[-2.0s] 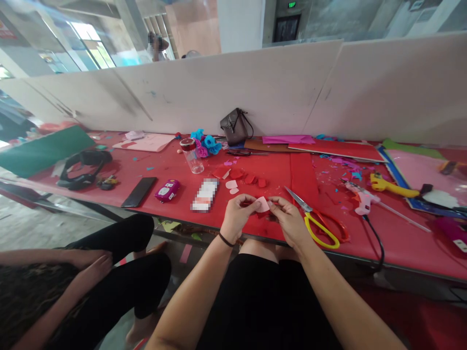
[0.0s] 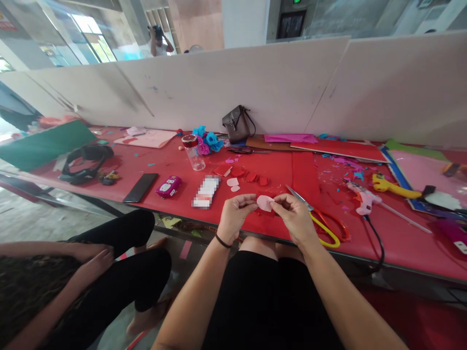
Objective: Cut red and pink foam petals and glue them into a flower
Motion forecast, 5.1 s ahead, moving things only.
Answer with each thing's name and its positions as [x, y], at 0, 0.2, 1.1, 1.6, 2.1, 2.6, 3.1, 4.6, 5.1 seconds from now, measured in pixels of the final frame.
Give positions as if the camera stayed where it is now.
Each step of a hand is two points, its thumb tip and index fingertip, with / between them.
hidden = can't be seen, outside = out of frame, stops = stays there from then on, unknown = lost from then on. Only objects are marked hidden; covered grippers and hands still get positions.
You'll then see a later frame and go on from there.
pale pink foam petal: [265, 203] [265, 203] [260, 205] [245, 204] [248, 186] [250, 196] [250, 199] [245, 201] [248, 206]
scissors with yellow and red handles: [312, 212] [312, 212] [310, 211] [314, 211] [286, 226] [273, 229] [273, 233] [278, 242] [277, 243]
left hand: [259, 206]/[257, 197] [259, 207]/[257, 197] [262, 203]/[254, 208] [248, 202]/[241, 206] [248, 184]/[243, 186] [253, 192]/[247, 194] [255, 194]/[248, 198] [249, 199]/[244, 199] [254, 202]/[248, 203]
right hand: [270, 202]/[273, 204] [269, 202]/[273, 205] [296, 216]/[299, 208] [322, 223]/[319, 207] [282, 220]/[273, 228] [264, 230]/[265, 240] [271, 233]/[270, 243] [279, 241]/[269, 246] [277, 242]/[271, 251]

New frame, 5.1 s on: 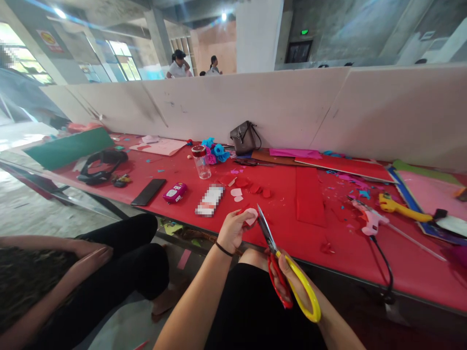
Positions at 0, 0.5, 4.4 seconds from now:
scissors with yellow and red handles: [278, 257] [281, 256] [344, 248]
left hand: [257, 213]/[251, 213] [262, 217]/[258, 216] [282, 240]/[290, 240]
right hand: [278, 255]/[271, 265] [279, 256]/[270, 255] [329, 250]/[331, 246]

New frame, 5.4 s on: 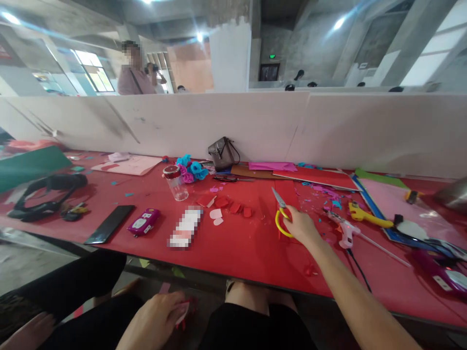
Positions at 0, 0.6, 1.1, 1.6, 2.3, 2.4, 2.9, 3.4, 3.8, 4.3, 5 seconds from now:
pale pink foam petal: [182, 310] [234, 220] [229, 214] [233, 214] [243, 224] [248, 227] [232, 219] [218, 212] [208, 207] [250, 221] hidden
scissors with yellow and red handles: [282, 209] [263, 190] stops
left hand: [183, 302]/[181, 320] [231, 220]/[231, 223] [228, 213]/[225, 208] [232, 216]/[232, 209] [241, 224]/[241, 227] [249, 229]/[253, 230] [236, 215]/[234, 222] [221, 212]/[227, 218] [206, 207]/[207, 201] [247, 227]/[246, 229] [223, 221]/[223, 218]
right hand: [287, 218]/[285, 209] [274, 194]/[267, 191] [305, 257]/[303, 258] [308, 283]/[305, 277] [245, 214]/[248, 211] [245, 214]/[249, 210] [240, 213]/[243, 214] [235, 204]/[236, 207] [224, 199]/[228, 201] [250, 218]/[252, 220] [250, 222]/[251, 215]

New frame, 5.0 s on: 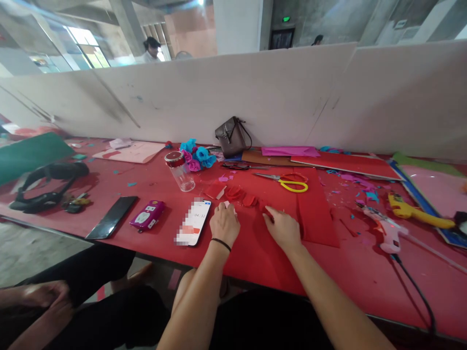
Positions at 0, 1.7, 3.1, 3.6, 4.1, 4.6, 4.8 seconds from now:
small magenta flower center on a thin stem: hidden hidden hidden hidden [284, 159] [279, 208] [271, 210]
right hand: [266, 216]/[267, 208] [274, 178]/[278, 176] [271, 181]/[276, 179] unknown

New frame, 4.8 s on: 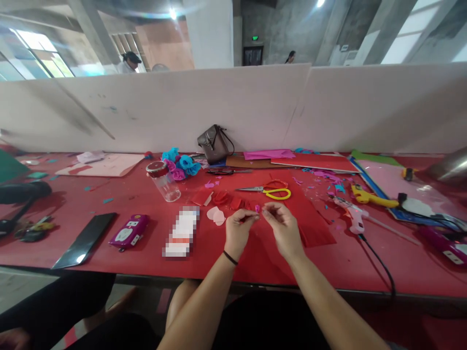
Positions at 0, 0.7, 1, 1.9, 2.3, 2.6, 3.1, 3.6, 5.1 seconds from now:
small magenta flower center on a thin stem: [258, 209] [260, 211] [262, 210] [235, 200] [238, 205] [253, 206] [251, 207] [251, 207] [239, 201]
left hand: [258, 217]/[258, 217] [264, 221]/[262, 227] [264, 220]/[263, 223] [239, 205]/[238, 205] [245, 208]/[244, 208] [262, 221]/[258, 221] [258, 216]/[256, 218] [259, 217]/[256, 218] [246, 211]/[242, 211]
right hand: [265, 212]/[266, 210] [258, 215]/[257, 218] [262, 214]/[255, 215] [256, 192]/[254, 201] [258, 201]/[256, 202] [253, 209]/[252, 212] [253, 208]/[249, 213] [252, 210]/[250, 214] [306, 210]/[303, 206]

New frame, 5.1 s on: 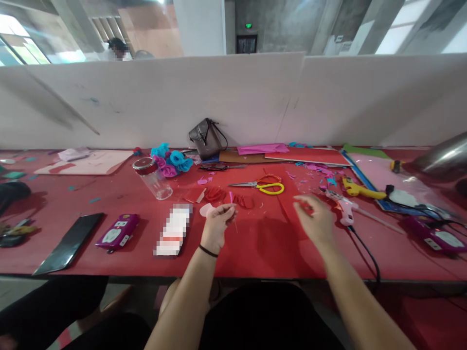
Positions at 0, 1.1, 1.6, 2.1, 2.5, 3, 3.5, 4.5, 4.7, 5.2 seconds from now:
small magenta flower center on a thin stem: [231, 198] [237, 198] [240, 197] [238, 197] [238, 197] [238, 197] [238, 196] [239, 198] stops
pink hot glue gun: [346, 208] [280, 195] [276, 199] [274, 197] [276, 194] [278, 194] [278, 194] [275, 200] [273, 201] [271, 204]
right hand: [298, 205]/[295, 201] [275, 200]/[270, 201] [273, 205]/[268, 211] [274, 197]/[269, 211] [287, 187]/[271, 202] [289, 188]/[273, 208] [287, 189]/[274, 207] [278, 200]/[271, 214] [275, 203]/[270, 216] [271, 207]/[267, 217]

